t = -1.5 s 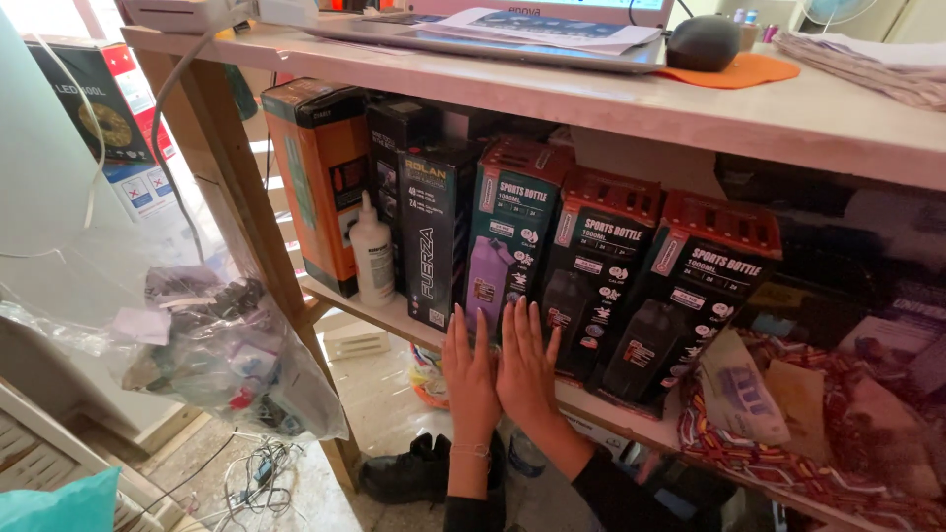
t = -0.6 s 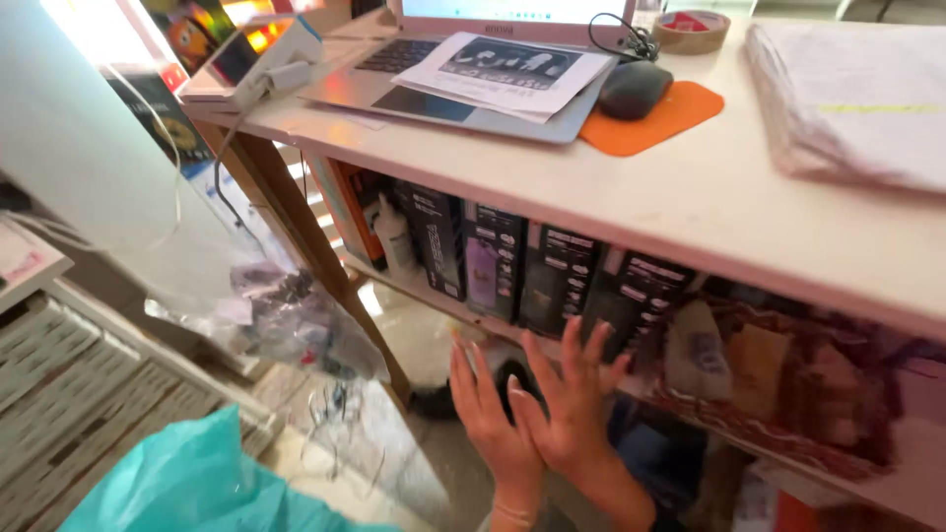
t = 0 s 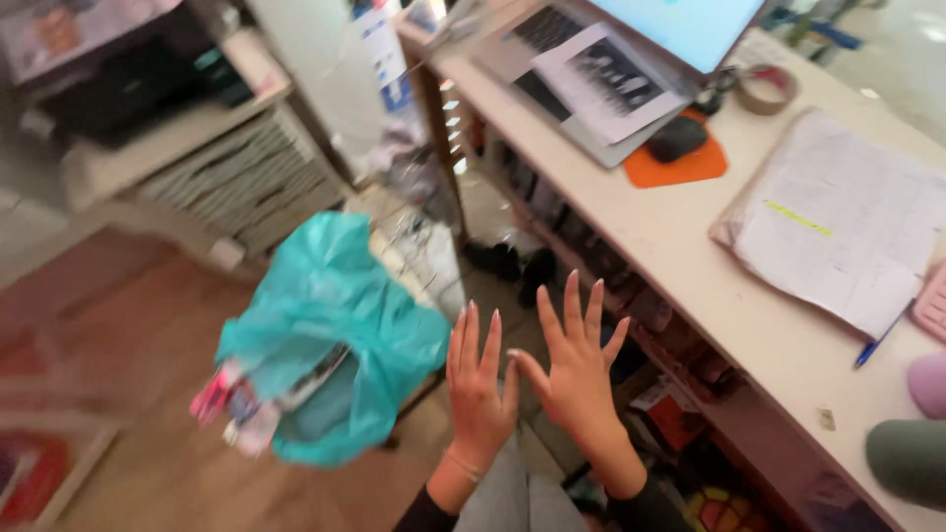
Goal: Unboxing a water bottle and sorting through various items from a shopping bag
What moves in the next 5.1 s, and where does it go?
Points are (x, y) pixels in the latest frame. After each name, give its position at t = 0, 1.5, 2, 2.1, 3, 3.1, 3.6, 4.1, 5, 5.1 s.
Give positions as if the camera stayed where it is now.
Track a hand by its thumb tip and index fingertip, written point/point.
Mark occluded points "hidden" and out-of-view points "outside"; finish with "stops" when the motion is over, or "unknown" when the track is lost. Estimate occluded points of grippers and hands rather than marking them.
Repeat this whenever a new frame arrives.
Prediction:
green water bottle: (909, 458) outside outside outside outside outside outside outside (902, 403) hidden
left hand: (514, 358)/(497, 317) outside outside outside outside outside outside outside (428, 371)/(389, 322) (389, 390)/(348, 349)
right hand: (513, 351)/(539, 288) outside outside outside outside outside outside outside (418, 347)/(408, 299) (373, 374)/(359, 328)

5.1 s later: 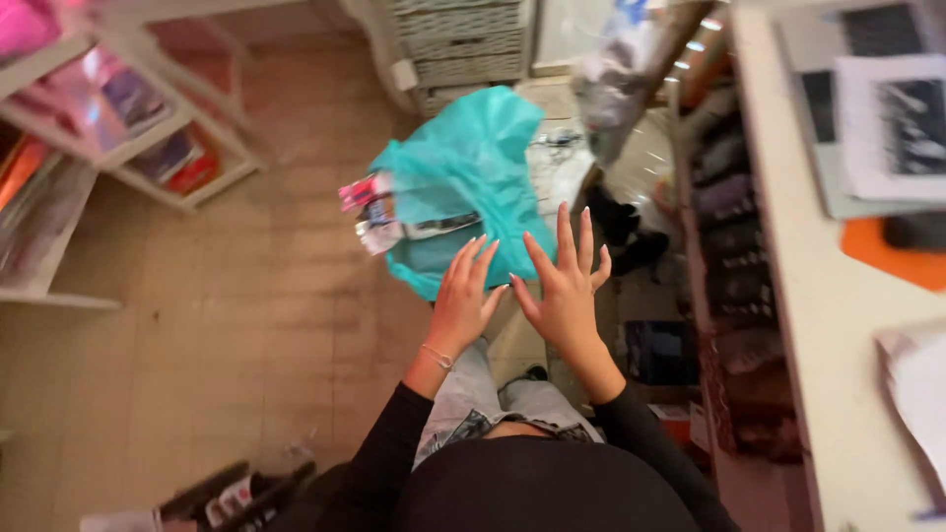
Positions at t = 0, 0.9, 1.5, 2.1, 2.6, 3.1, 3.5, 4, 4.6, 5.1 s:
turquoise plastic bag: (466, 185) (478, 195) (478, 192) (461, 175) (447, 180) (429, 172) (434, 167) (422, 165) (419, 163) (414, 166)
foil water balloon packet: hidden hidden (395, 169) (381, 192) (399, 153) (417, 138) (359, 160) (311, 176) (321, 220) (321, 220)
foil water balloon packet: hidden hidden (296, 130) (296, 130) (296, 130) (296, 130) (296, 130) (296, 130) (319, 152) (284, 159)
left hand: (503, 290)/(497, 243) (368, 198)/(357, 165) (393, 193)/(405, 183) (348, 198)/(355, 198) (356, 190)/(362, 188) (391, 197)/(393, 186) (359, 212)/(352, 203) (325, 215)/(306, 194) (382, 218)/(387, 207) (319, 222)/(321, 212)
right hand: (511, 276)/(524, 238) (406, 204)/(408, 156) (489, 179)/(483, 167) (495, 181)/(478, 156) (469, 189)/(456, 173) (410, 194)/(424, 189) (424, 198)/(424, 192) (434, 182)/(429, 177) (431, 180)/(426, 177) (441, 174)/(432, 170)

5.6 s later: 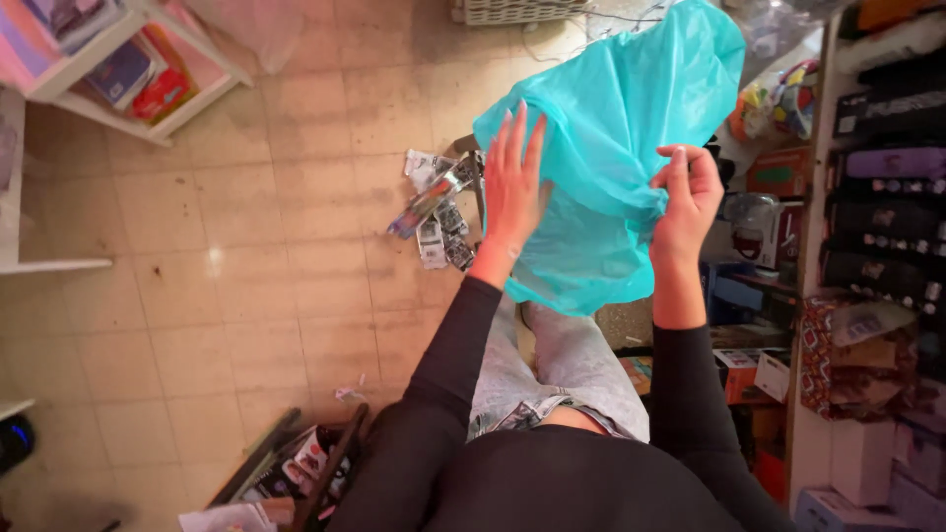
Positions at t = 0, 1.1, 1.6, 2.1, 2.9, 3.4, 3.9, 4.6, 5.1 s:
turquoise plastic bag: (606, 163) (747, 219) (843, 184) (706, 239) (598, 206) (616, 211) (592, 217) (624, 191) (676, 270)
bunch of water balloon packets: hidden hidden hidden (633, 235) (556, 220) (541, 202) (544, 215) (780, 179) (722, 172)
left hand: (545, 181)/(542, 116) (741, 190)/(773, 86) (685, 127)/(714, 63) (622, 80)/(696, 27) (554, 132)/(570, 130) (555, 137)/(587, 134) (539, 164)/(566, 165) (500, 117)/(517, 70) (603, 155)/(589, 127)
right hand: (679, 151)/(664, 150) (829, 134)/(820, 152) (642, 241)/(727, 190) (777, 198)/(769, 170) (542, 241)/(551, 209) (564, 225)/(567, 198) (565, 217)/(570, 194) (694, 210)/(737, 178) (694, 202)/(724, 166)

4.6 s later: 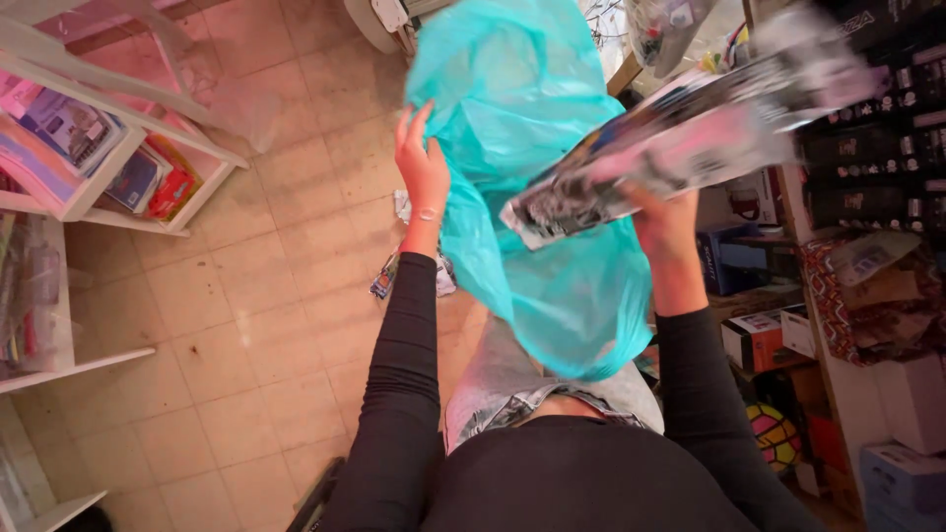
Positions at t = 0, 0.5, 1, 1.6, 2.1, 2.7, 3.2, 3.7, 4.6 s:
turquoise plastic bag: (532, 185) (557, 243) (586, 290) stops
bunch of water balloon packets: (680, 140) (624, 147) (518, 152) (443, 190) (487, 240) (470, 203) (462, 196) (460, 172) (489, 217)
left hand: (430, 146)/(432, 103) (507, 158)/(496, 136) (509, 194)/(474, 161) (453, 240)/(424, 221) (492, 307)/(458, 241) (458, 281)/(435, 250) (448, 269)/(423, 242) (437, 244)/(410, 239) (481, 255)/(451, 216)
right hand: (614, 187)/(644, 149) (606, 180)/(626, 142) (568, 166)/(574, 162) (580, 216)/(617, 178) (513, 275)/(483, 266) (523, 266)/(549, 245) (546, 247)/(558, 237) (586, 202)/(598, 193) (497, 256)/(521, 239)

